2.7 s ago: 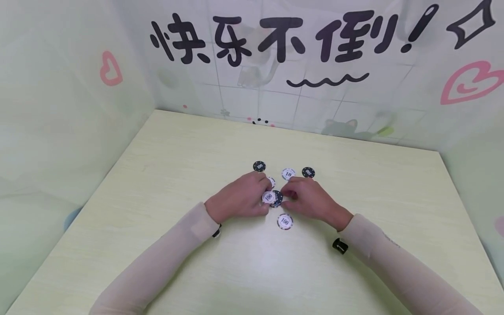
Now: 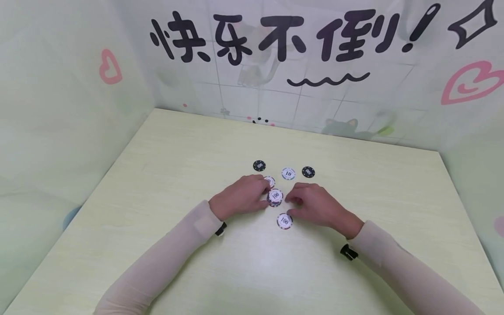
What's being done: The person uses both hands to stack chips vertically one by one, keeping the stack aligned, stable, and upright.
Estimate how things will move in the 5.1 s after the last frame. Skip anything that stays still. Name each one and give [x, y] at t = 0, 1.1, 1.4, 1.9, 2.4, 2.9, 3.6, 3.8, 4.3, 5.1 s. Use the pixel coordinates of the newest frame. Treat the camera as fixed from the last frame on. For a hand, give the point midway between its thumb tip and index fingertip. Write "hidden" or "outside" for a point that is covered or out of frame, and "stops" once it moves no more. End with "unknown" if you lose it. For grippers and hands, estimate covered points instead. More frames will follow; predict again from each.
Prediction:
white 100 poker chip: [284, 220] [283, 220] [283, 220] [283, 216] [279, 206] [277, 196] stops
left hand: [261, 199] [260, 200] [260, 200] [260, 201] [260, 200] [260, 200] [262, 200] [262, 200] [256, 198] [254, 186]
right hand: [280, 208] [278, 221] [278, 220] [278, 217] [275, 206] [272, 197] [272, 196] [272, 197] stops

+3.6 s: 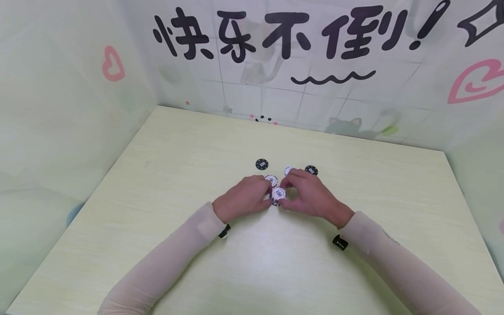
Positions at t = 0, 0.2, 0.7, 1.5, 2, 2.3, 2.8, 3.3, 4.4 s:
white 50 poker chip: [271, 180] [271, 180] [271, 180] [271, 180] [272, 180] [269, 182] [265, 183] [263, 185] [276, 190]
left hand: [264, 199] [264, 199] [259, 197] [256, 185] [261, 183] [259, 186] [252, 188] [252, 189] [268, 192]

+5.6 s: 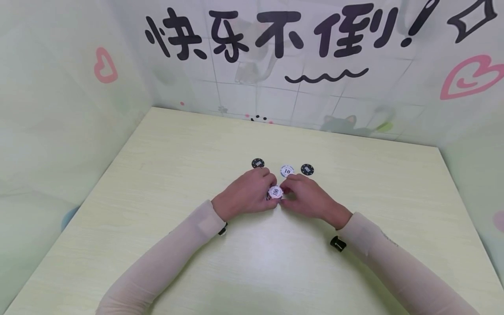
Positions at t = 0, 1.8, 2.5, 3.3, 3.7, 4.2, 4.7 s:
black 100 poker chip: [257, 163] [260, 168] [260, 173] [265, 182] [270, 186] [275, 190] [275, 192]
left hand: [267, 193] [248, 173] [249, 178] [256, 184] [262, 189] [267, 192] [267, 192]

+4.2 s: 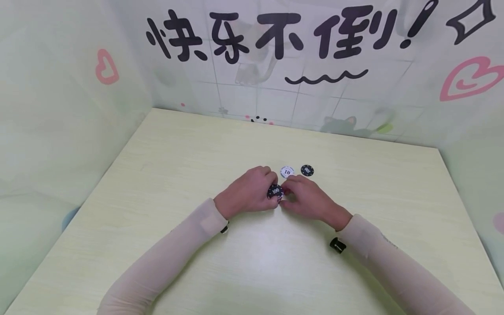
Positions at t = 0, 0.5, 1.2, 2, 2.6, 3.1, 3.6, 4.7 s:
black 100 poker chip: [307, 170] [307, 170] [307, 170] [307, 170] [307, 170] [307, 172] [309, 175] [289, 184]
right hand: [274, 197] [273, 198] [274, 198] [303, 176] [303, 170] [302, 174] [303, 177] [284, 186]

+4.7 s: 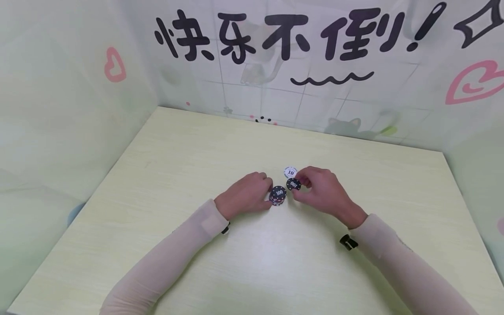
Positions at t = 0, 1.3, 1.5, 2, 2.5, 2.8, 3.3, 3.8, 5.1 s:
black 100 poker chip: [293, 184] [279, 191] stops
right hand: [288, 186] [273, 194] [274, 193] [289, 179] [289, 175] [286, 175] [286, 176] [288, 181] unknown

